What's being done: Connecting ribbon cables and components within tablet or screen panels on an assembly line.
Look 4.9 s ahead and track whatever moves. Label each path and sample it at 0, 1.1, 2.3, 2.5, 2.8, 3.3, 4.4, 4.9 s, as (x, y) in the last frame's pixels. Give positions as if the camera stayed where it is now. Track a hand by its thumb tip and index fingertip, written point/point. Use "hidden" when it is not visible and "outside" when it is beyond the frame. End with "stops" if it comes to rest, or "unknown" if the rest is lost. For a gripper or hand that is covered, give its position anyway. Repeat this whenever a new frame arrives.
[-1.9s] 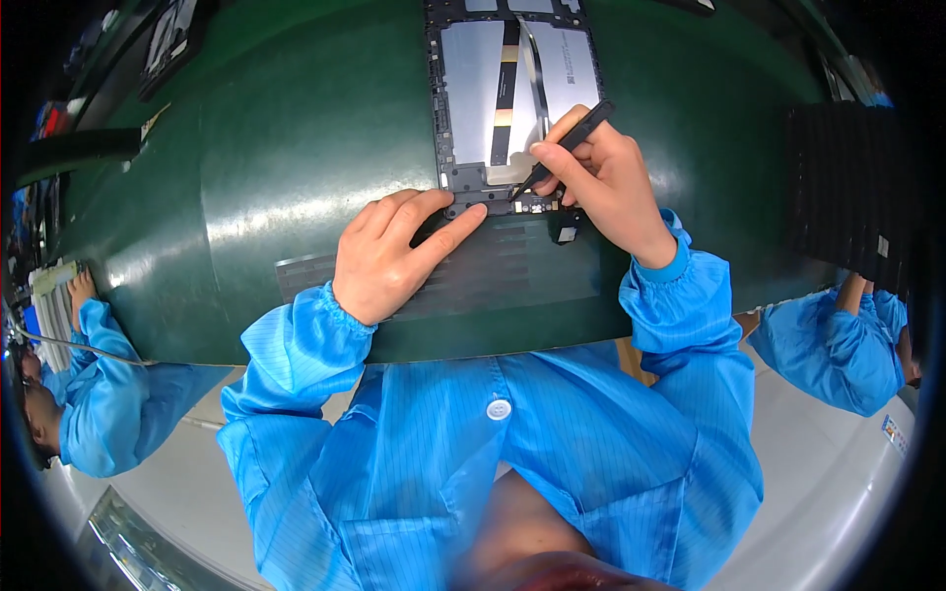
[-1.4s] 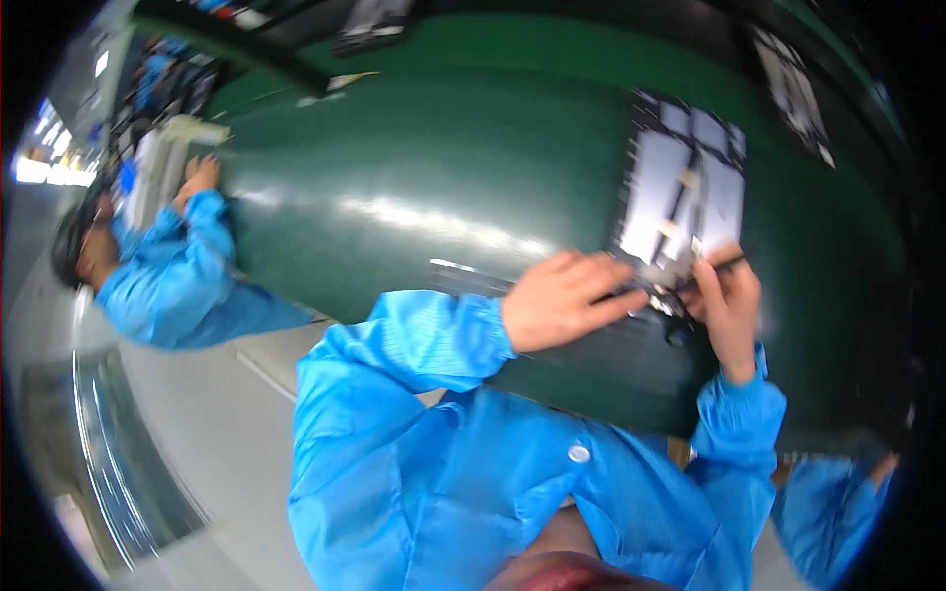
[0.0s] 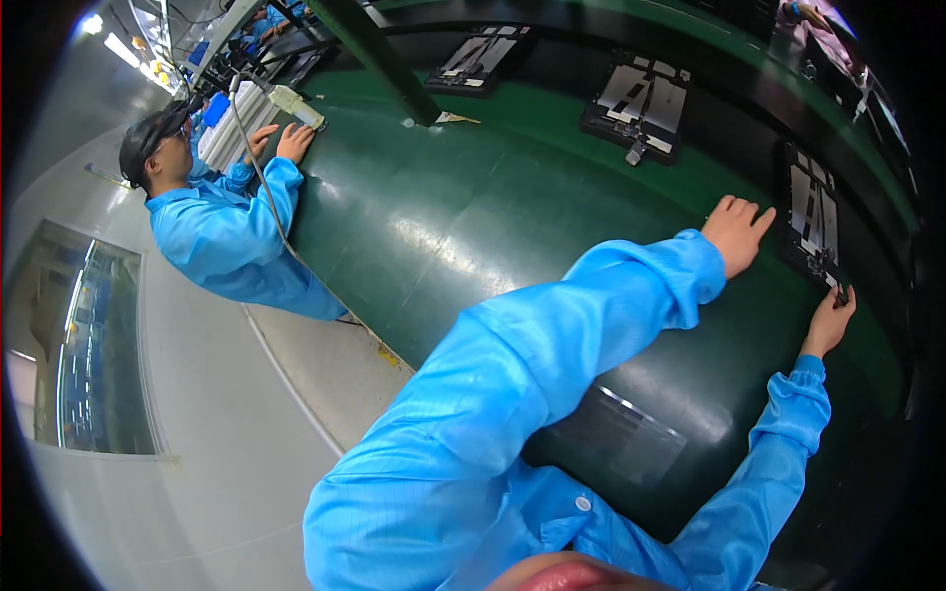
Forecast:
black tweezers: (840, 293) (771, 421) (696, 391) stops
open tablet panel: (813, 214) (736, 331) stops
left hand: (754, 243)/(771, 214) (664, 381)/(691, 302) (660, 362)/(666, 356) (657, 357)/(668, 347) (652, 351)/(663, 343) (655, 367)/(664, 357) (642, 373)/(659, 367) (624, 373)/(664, 375)
right hand: (836, 286)/(849, 288) (738, 420)/(776, 383) (672, 378)/(691, 353) stops

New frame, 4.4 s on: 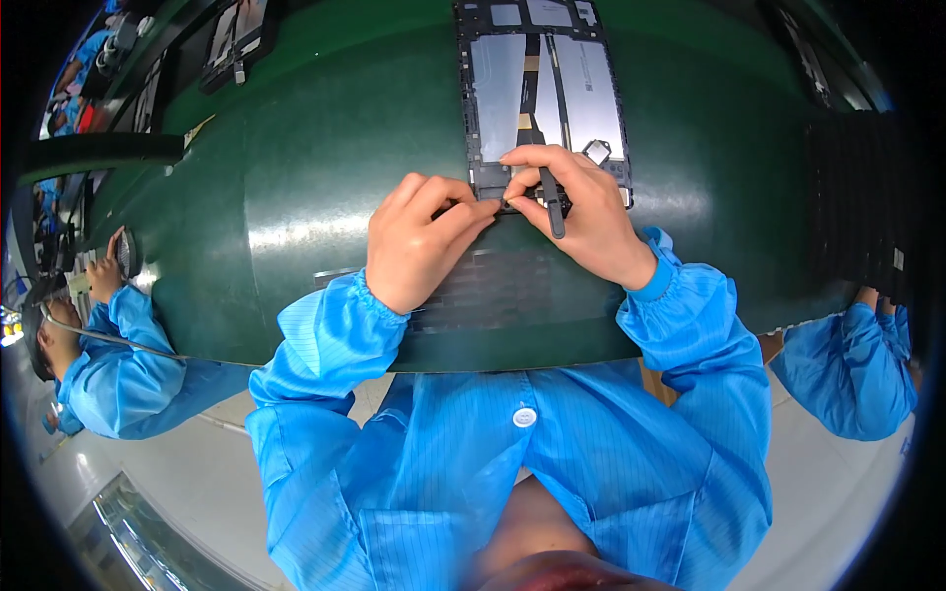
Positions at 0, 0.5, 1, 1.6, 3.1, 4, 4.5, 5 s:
black tweezers: (550, 197) (546, 198) (593, 192) (600, 205) (566, 267) (551, 137) (550, 140) (534, 137)
left hand: (478, 219)/(486, 202) (458, 233)/(497, 206) (455, 225)/(495, 199) (462, 230)/(495, 202) (484, 325)/(520, 310) (472, 232)/(490, 217) (474, 234)/(495, 214) (459, 241)/(493, 208)
right hand: (517, 199)/(508, 159) (516, 199)/(503, 157) (578, 194)/(556, 161) (568, 205)/(554, 186) (541, 281)/(553, 270) (527, 132)/(533, 141) (527, 136)/(535, 144) (511, 133)/(521, 142)

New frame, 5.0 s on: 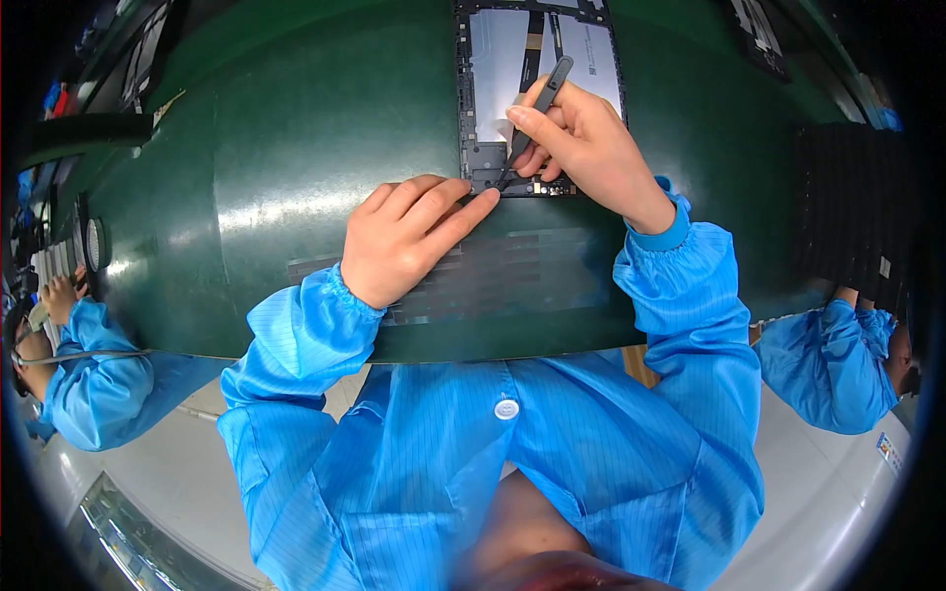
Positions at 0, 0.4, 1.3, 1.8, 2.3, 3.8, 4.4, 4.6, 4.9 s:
black tweezers: (535, 118) (594, 130) (592, 135) (589, 136) (641, 113) (707, 121) (662, 222) stops
open tablet panel: (540, 83) (545, 83) (548, 89) (539, 90) (539, 95) (625, 48) (588, 129) (593, 127) (583, 129)
left hand: (448, 226)/(487, 191) (451, 217)/(495, 191) (446, 212)/(508, 191) (458, 215)/(523, 192) (493, 224)/(535, 191) (560, 49)/(550, 27) (475, 231)/(487, 137) (483, 230)/(495, 140) (474, 222)/(483, 136)
right hand: (512, 113)/(520, 122) (574, 126)/(576, 126) (570, 133)/(572, 138) (567, 129)/(574, 135) (654, 100)/(625, 88) (684, 108)/(706, 97) (619, 251)/(659, 184) (624, 248)/(668, 186) (622, 244)/(664, 178)

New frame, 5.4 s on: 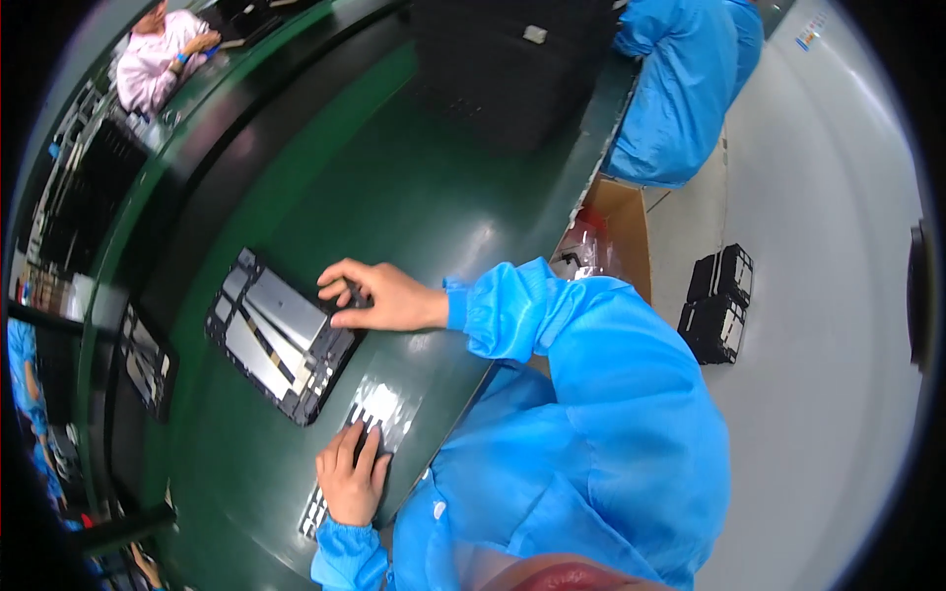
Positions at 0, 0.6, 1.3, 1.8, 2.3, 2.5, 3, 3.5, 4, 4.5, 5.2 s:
black tweezers: (356, 294) (351, 325) (317, 376) (320, 379) (317, 386) (320, 385) (324, 380) (348, 358) (353, 372) (349, 350) (358, 377)
left hand: (380, 458)/(371, 430) (330, 425)/(313, 415) (318, 412)/(303, 401) (325, 418)/(310, 411) (323, 426)/(312, 421) (322, 432)/(313, 422) (329, 440)/(322, 408) (335, 428)/(326, 402) (335, 428)/(326, 403) stops
right hand: (337, 325)/(326, 281) (339, 337)/(316, 333) (320, 401)/(289, 388) (326, 404)/(294, 393) (323, 407)/(289, 400) (325, 403)/(291, 398) (329, 396)/(295, 390) (342, 374)/(321, 369) (348, 389)/(329, 387) (338, 364)/(330, 364) (349, 394)/(333, 392)

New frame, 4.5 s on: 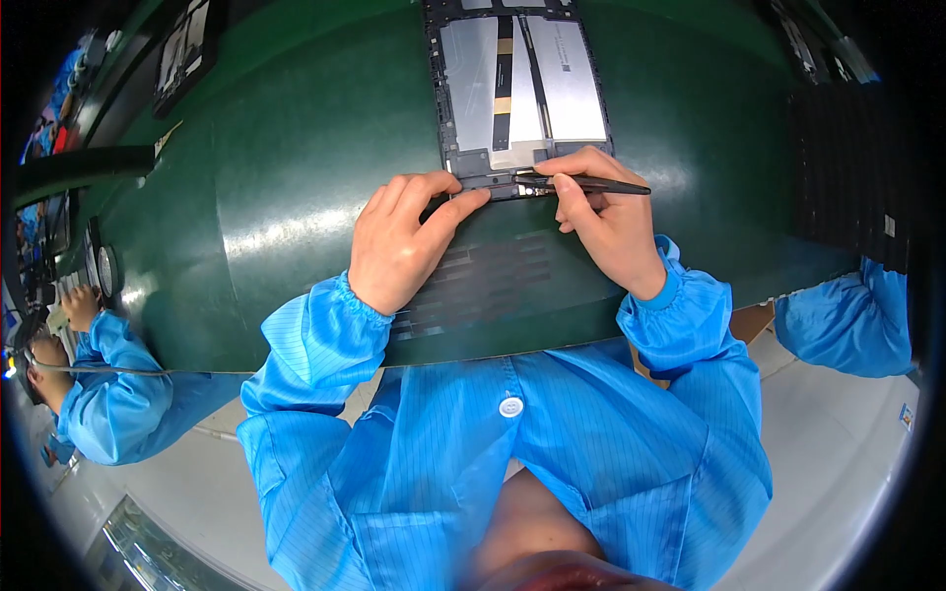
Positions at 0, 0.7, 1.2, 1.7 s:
black tweezers: (582, 183) (564, 216) (582, 230) (562, 236)
left hand: (450, 223)/(479, 193) (452, 233)/(481, 203) (482, 305)/(517, 286) (483, 307)/(521, 289)
right hand: (554, 180)/(541, 170) (533, 218)/(517, 197) (555, 238)/(552, 236) (536, 254)/(545, 246)

